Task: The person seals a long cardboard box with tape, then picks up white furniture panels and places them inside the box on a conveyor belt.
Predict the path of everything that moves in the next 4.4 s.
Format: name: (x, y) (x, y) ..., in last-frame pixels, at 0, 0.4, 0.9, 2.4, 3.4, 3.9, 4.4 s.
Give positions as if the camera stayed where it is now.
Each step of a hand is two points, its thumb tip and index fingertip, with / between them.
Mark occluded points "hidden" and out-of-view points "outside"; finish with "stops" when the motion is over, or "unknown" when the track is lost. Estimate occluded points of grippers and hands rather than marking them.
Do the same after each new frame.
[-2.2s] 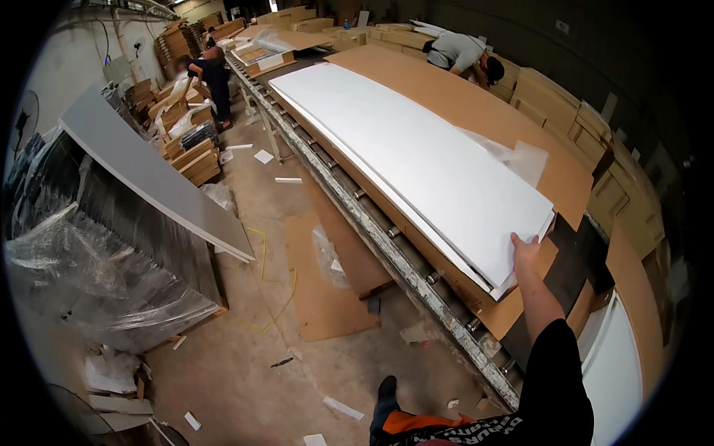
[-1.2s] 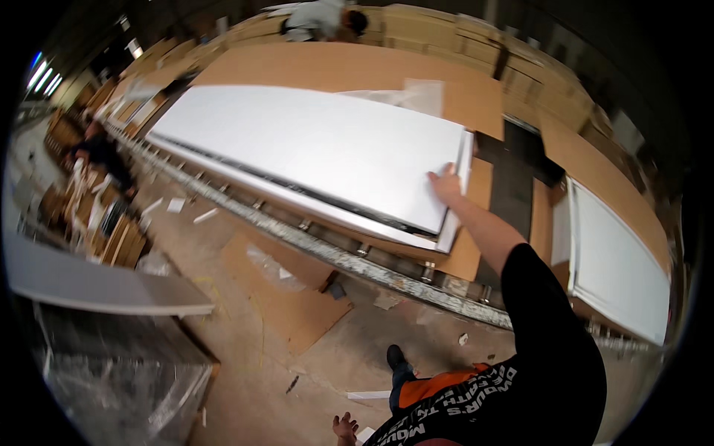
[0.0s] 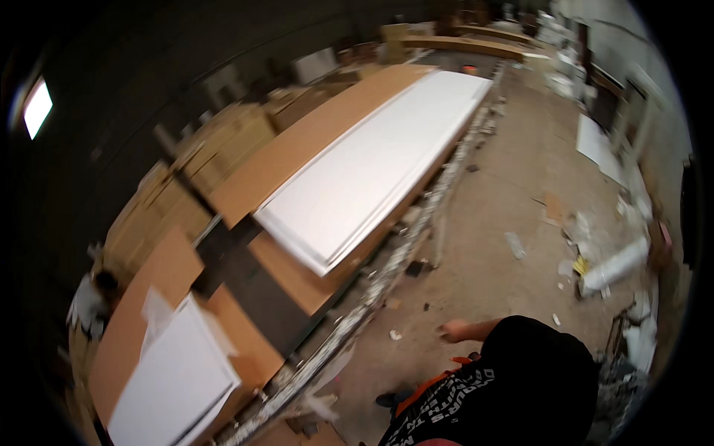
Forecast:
left hand: (366, 437)/(364, 437) (432, 312)/(423, 306) (467, 166)/(463, 151) (464, 145)/(455, 137) (461, 146)/(440, 137) (460, 126)/(441, 125) (415, 176)/(392, 181)
right hand: (443, 342)/(440, 335) (571, 379)/(571, 381) (544, 362)/(545, 360) (482, 104)/(471, 96) (475, 108)/(465, 106) (480, 133)/(462, 124) (474, 136)/(455, 128)

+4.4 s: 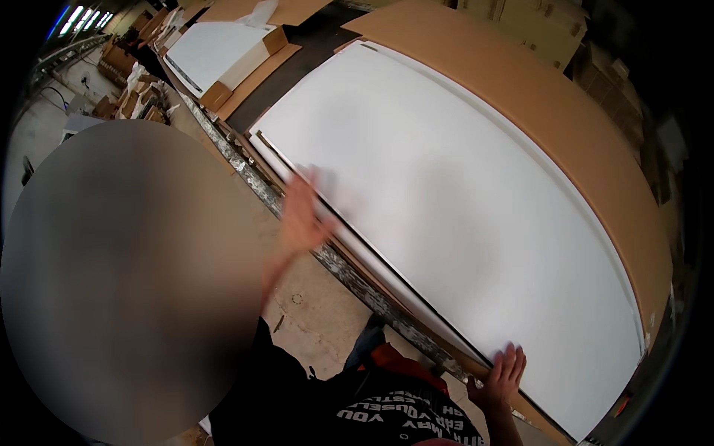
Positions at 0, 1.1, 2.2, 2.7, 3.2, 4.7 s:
long printed cardboard box: (469, 190) (469, 190) (469, 190) (469, 190) (555, 260) (578, 320)
left hand: (349, 228)/(331, 185) (430, 294)/(443, 264) (470, 329)/(485, 304) (540, 399)/(552, 380) (547, 403)/(559, 385) (550, 429)/(584, 411)
right hand: (475, 380)/(500, 353) (478, 362)/(498, 342) (568, 421)/(584, 411) (613, 382)/(625, 375) (659, 327)/(658, 328) (561, 434)/(572, 428)

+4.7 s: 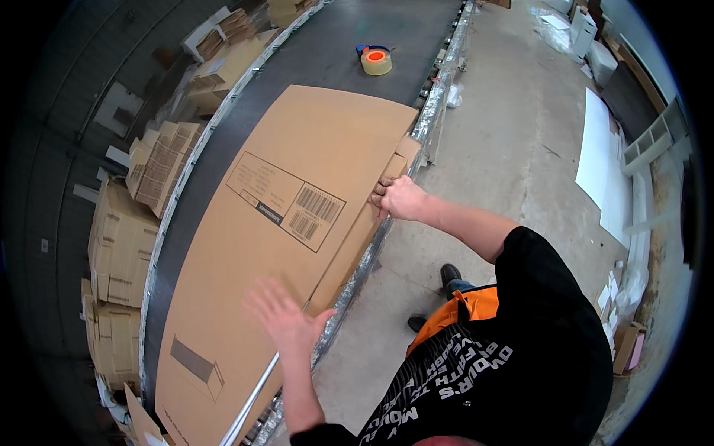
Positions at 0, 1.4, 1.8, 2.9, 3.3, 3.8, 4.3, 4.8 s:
orange and blue tape dispenser: (376, 60) (376, 60) (376, 60) (384, 62) (433, 69) (357, 118) (414, 149) (415, 142)
left hand: (328, 309)/(281, 282) (207, 168)/(200, 179) (205, 167)/(201, 179) (355, 218)/(332, 180) (357, 202)/(336, 163) (358, 191)/(336, 155) (356, 192)/(334, 154) (360, 186)/(338, 151)
right hand: (384, 215)/(374, 197) (342, 167)/(339, 161) (345, 161)/(346, 159) (391, 60)/(396, 50) (439, 65)/(430, 57) (344, 116)/(338, 115) (416, 152)/(412, 145) (414, 132)/(396, 124)

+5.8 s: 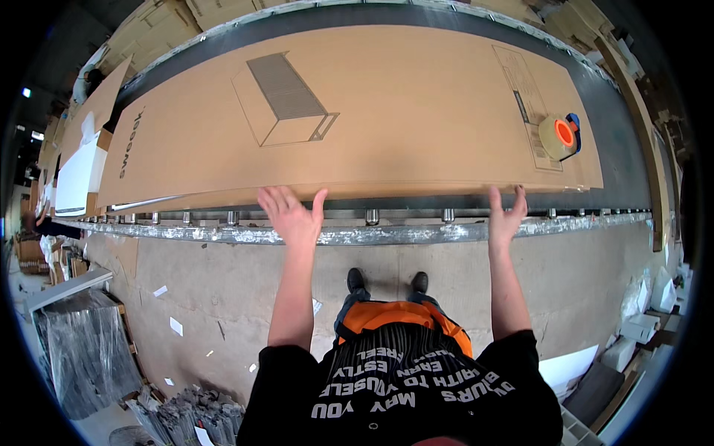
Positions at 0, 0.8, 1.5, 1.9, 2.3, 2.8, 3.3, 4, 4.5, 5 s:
orange and blue tape dispenser: (560, 136) (560, 136) (560, 136) (558, 137) (531, 175) (516, 207) (538, 178) (458, 85) (438, 71) (438, 71)
left hand: (322, 191)/(278, 182) (385, 208)/(375, 157) (396, 195)/(419, 146) (400, 196)/(428, 148) (402, 194)/(432, 144) (411, 194)/(437, 145) (415, 192)/(441, 145) (445, 196)/(465, 153) (425, 220)/(438, 201) (237, 209)/(204, 197)
right hand: (494, 190)/(518, 186) (442, 194)/(443, 167) (570, 146)/(582, 147) (567, 137)/(566, 125) (525, 162)/(522, 157) (508, 228)/(511, 219) (539, 184)/(539, 165) (470, 83)/(470, 78) (355, 135)/(348, 95) (346, 205)/(355, 182)

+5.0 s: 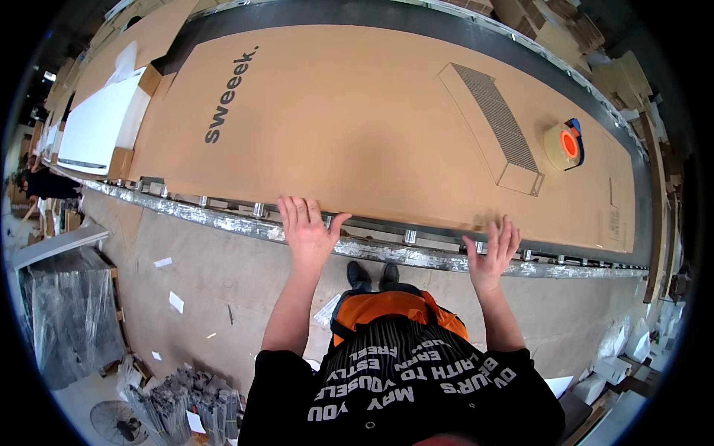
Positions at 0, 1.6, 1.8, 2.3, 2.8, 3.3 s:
long printed cardboard box: (407, 134) (428, 139) (412, 152) (419, 150) (455, 148) (455, 148)
left hand: (346, 214)/(306, 191) (278, 185)/(277, 179) (280, 214)/(279, 212) (258, 210)/(260, 204) (380, 223)/(386, 180) (399, 230)/(434, 188)
right hand: (472, 236)/(496, 222) (321, 27)/(336, 20) (316, 32)/(330, 26) (407, 236)/(420, 204) (418, 230)/(422, 220) (547, 255)/(554, 242)

